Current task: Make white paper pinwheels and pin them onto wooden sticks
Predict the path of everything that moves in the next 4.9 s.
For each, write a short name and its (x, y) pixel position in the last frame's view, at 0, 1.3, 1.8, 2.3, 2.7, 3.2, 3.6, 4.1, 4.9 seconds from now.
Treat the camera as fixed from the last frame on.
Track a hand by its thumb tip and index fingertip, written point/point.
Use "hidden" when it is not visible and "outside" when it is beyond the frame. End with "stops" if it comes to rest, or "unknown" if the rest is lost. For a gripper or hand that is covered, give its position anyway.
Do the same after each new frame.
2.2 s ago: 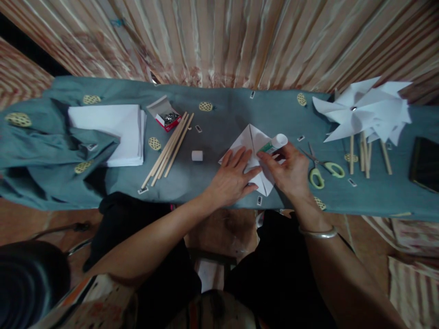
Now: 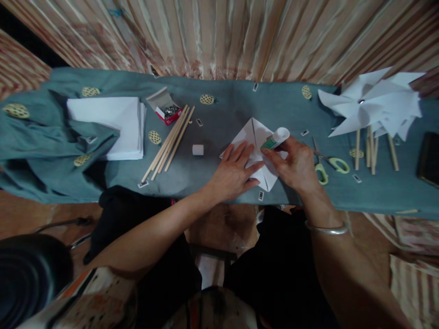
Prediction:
green and white glue stick: (275, 140) (270, 143) (273, 142) (298, 128) (302, 129) (265, 141) (244, 144) (241, 148) (238, 150)
white glue stick cap: (198, 150) (198, 150) (198, 150) (198, 150) (198, 150) (200, 151) (213, 148) (214, 150) (217, 152)
left hand: (257, 182)/(263, 163) (257, 183)/(262, 164) (257, 182)/(263, 163) (257, 183)/(261, 164) (256, 181)/(262, 153) (205, 156)/(208, 146) (219, 156)/(218, 142) (221, 158)/(220, 144) (223, 159)/(223, 145)
right hand: (264, 150)/(266, 146) (259, 153)/(262, 147) (263, 152)/(265, 147) (278, 135)/(281, 132) (307, 120)/(299, 129) (268, 134)/(264, 138) (247, 143)/(248, 139) (245, 147)/(246, 143) (243, 149)/(244, 145)

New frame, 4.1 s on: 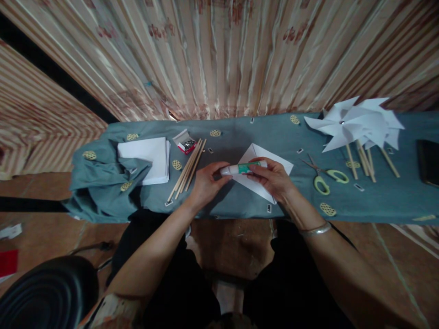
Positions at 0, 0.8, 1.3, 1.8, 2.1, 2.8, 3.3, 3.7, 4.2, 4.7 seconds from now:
green and white glue stick: (247, 168) (245, 169) (240, 168) (219, 156) stops
white glue stick cap: (225, 171) (227, 172) (225, 172) (209, 161) stops
left hand: (231, 177)/(230, 166) (233, 177)/(232, 166) (233, 173)/(233, 165) (218, 165)/(216, 150) (258, 200)/(262, 187) (260, 184)/(260, 185) stops
right hand: (249, 167)/(251, 164) (248, 169)/(249, 166) (247, 168)/(247, 163) (282, 173)/(274, 168) (281, 186)/(268, 181) (271, 182)/(270, 183) (264, 177)/(265, 180) (262, 175)/(263, 179) stops

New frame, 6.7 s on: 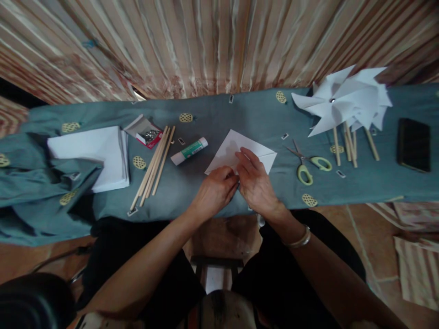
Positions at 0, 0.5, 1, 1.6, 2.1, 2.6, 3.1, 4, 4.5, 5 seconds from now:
slit white paper square: (240, 160) (240, 162) (243, 171) (240, 173) (237, 172) stops
left hand: (238, 184)/(238, 185) (237, 184)/(239, 181) (228, 179)/(232, 173) (240, 202)/(239, 198) (239, 201)/(244, 189) (240, 202)/(241, 199) (239, 201)/(241, 198) (240, 201)/(240, 200) (237, 205)/(240, 201) (237, 204)/(240, 198)
right hand: (242, 174)/(228, 171) (265, 154)/(261, 141) (266, 170)/(266, 162) (273, 181)/(262, 174) (247, 183)/(249, 182) (242, 181)/(243, 183) (243, 180)/(243, 180) (242, 183)/(234, 176) (242, 188)/(226, 178) (237, 186)/(223, 179)

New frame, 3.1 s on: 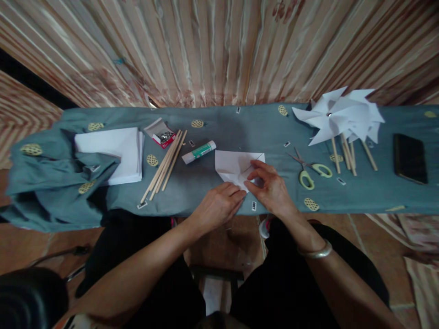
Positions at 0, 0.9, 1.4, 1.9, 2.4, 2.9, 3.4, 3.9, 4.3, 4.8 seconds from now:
slit white paper square: (240, 172) (240, 173) (239, 171) (240, 172) (240, 170) (240, 171) (243, 171) (259, 169) (256, 170) (253, 170)
left hand: (243, 199)/(245, 198) (244, 199)/(244, 199) (241, 203)/(243, 200) (242, 202)/(244, 197) (237, 201)/(241, 192) (232, 198)/(239, 191) (221, 187)/(230, 183) (232, 189)/(244, 173) (251, 203)/(250, 198) (229, 187)/(229, 187)
right hand: (247, 181)/(247, 182) (246, 183)/(239, 177) (246, 188)/(231, 178) (241, 186)/(228, 179) (253, 184)/(242, 168) (257, 159)/(251, 151) (261, 161)/(259, 153) (279, 168)/(280, 165) (287, 177)/(285, 173) (277, 190)/(264, 177)

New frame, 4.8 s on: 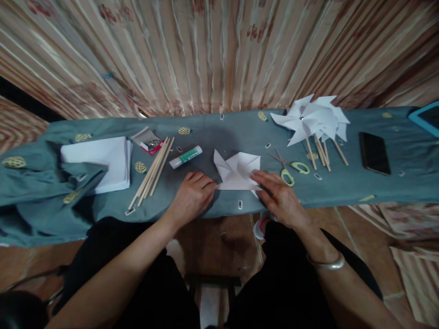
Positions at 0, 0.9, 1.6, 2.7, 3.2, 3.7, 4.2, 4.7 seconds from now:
left hand: (215, 189)/(216, 189) (232, 196)/(235, 192) (232, 199)/(239, 193) (231, 198)/(238, 192) (231, 198)/(238, 193) (231, 198)/(237, 194) (231, 199)/(236, 194) (220, 190)/(228, 186)
right hand: (260, 189)/(248, 177) (247, 184)/(245, 184) (240, 177)/(238, 178) (239, 177)/(237, 176) (239, 176)/(237, 176) (239, 178)/(233, 174) (242, 186)/(232, 176) (246, 186)/(231, 175)

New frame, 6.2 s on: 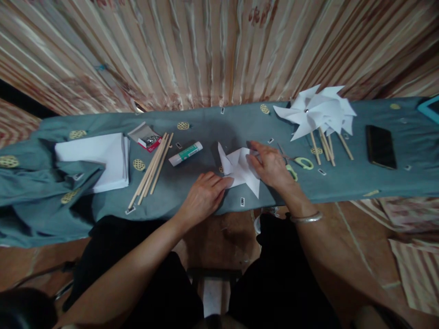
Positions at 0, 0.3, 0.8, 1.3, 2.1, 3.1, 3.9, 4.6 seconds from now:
slit white paper square: (239, 167) (235, 172) (230, 173) (235, 170) stops
left hand: (225, 188)/(230, 182) (205, 179)/(214, 173) (237, 212)/(239, 202) (228, 195)/(231, 188) (232, 190)/(229, 191) (233, 194)/(239, 187) (231, 190)/(238, 187) (231, 188)/(238, 187)
right hand: (251, 156)/(248, 143) (259, 162)/(256, 150) (248, 161)/(248, 148) (258, 178)/(259, 168) (255, 182)/(248, 176) (243, 176)/(242, 179) (244, 176)/(240, 177) (245, 180)/(231, 172)

